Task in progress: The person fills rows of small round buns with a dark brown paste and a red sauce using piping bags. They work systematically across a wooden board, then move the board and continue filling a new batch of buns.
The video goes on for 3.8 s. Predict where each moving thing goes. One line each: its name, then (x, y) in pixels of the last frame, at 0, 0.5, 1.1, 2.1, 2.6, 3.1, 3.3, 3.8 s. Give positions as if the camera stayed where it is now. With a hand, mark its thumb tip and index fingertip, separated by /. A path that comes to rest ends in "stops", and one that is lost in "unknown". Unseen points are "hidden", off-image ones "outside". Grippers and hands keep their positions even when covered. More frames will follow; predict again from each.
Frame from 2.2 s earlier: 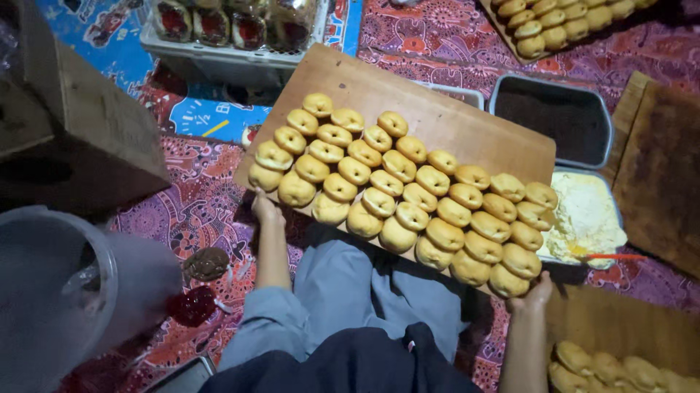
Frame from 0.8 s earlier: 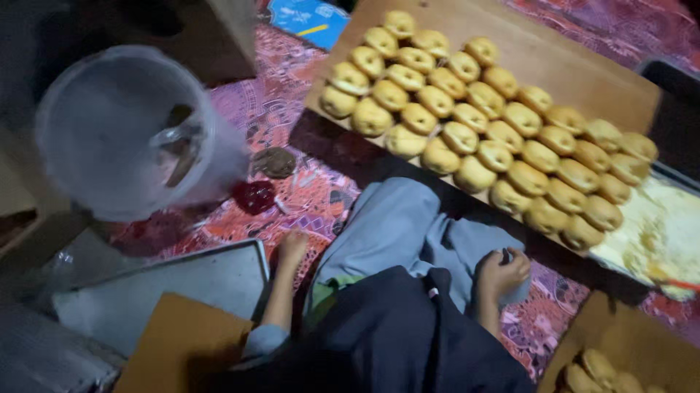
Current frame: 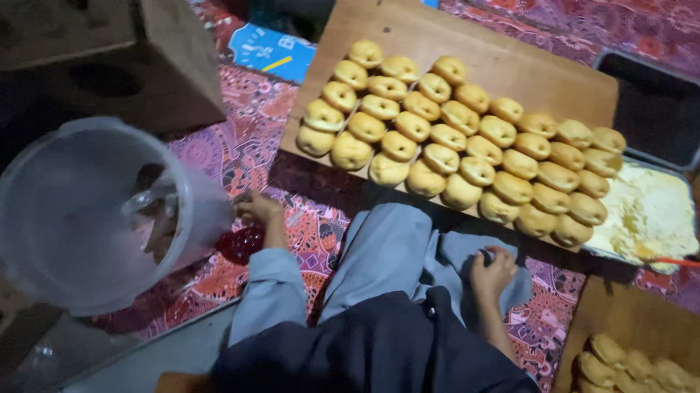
piping bag of brown paste: (243, 207) (434, 242) (555, 304) (546, 294) (543, 294) (542, 293) (542, 293) (548, 293)
left hand: (253, 187)/(236, 201) (425, 283)/(438, 268) (546, 340)/(541, 330) (542, 329)/(541, 325) (536, 322)/(532, 324) (531, 315)/(526, 322) (532, 315)/(528, 321) (535, 319)/(533, 320)
right hand: (479, 253)/(487, 248) (448, 254)/(436, 230) (567, 310)/(586, 292) (570, 271)/(576, 263) (572, 264)/(570, 263) (573, 261)/(567, 268) (574, 262)/(569, 271) (581, 263)/(576, 269)

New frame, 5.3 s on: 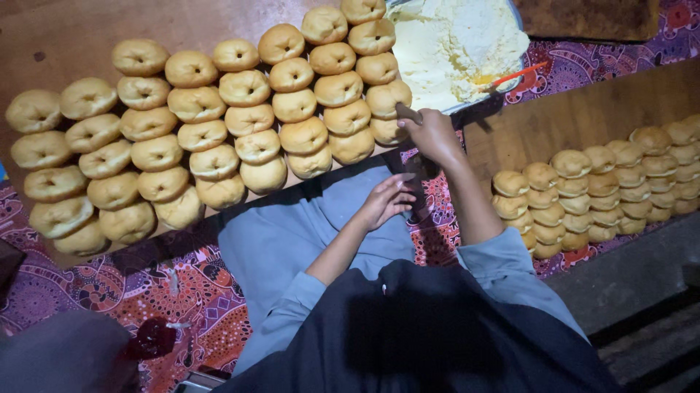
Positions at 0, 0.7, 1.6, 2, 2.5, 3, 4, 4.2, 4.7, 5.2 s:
piping bag of brown paste: (424, 140) (431, 141) (415, 104) (422, 106) (437, 87) (408, 72) (430, 75) (435, 118) (421, 145) (423, 73)
left hand: (399, 183)/(407, 175) (394, 180)/(404, 172) (389, 179)/(402, 171) (388, 178)/(400, 170) (389, 179)/(401, 171) (386, 181)/(398, 171) (390, 179)/(399, 169) (401, 179)/(401, 161) (425, 166)/(420, 149) (426, 87)/(430, 83)
right hand: (400, 123)/(417, 126) (407, 124)/(426, 127) (387, 90)/(387, 84) (396, 91)/(397, 88) (405, 77)/(420, 75) (372, 47)/(387, 54) (409, 53)/(422, 75) (433, 98)/(425, 105) (414, 111)/(407, 112) (387, 37)/(397, 45)

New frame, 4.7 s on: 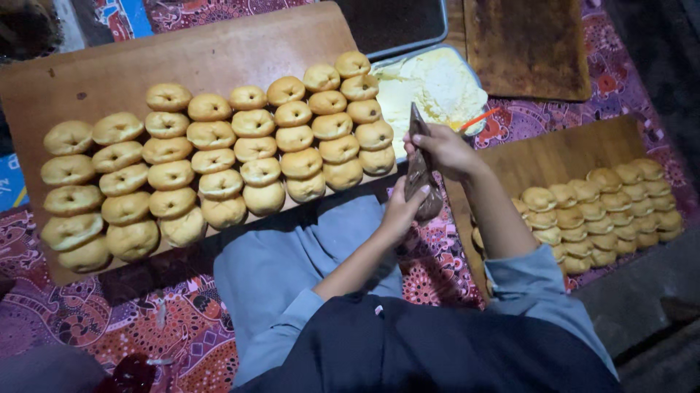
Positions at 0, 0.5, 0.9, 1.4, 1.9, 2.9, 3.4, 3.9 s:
piping bag of brown paste: (421, 169) (417, 113) (417, 113) (415, 113) (415, 114) (365, 210) (332, 239) (331, 238)
left hand: (426, 188)/(420, 175) (421, 123)/(424, 121) (421, 119)/(423, 115) (420, 123)/(422, 125) (424, 128)/(426, 125) (374, 238)/(368, 224) (348, 263)/(345, 262) (346, 265)/(335, 255)
right hand: (413, 138)/(407, 141) (385, 86)/(393, 93) (382, 89)/(390, 89) (379, 84)/(385, 89) (379, 81)/(382, 84) (355, 212)/(358, 189) (329, 240)/(326, 222) (320, 234)/(317, 219)

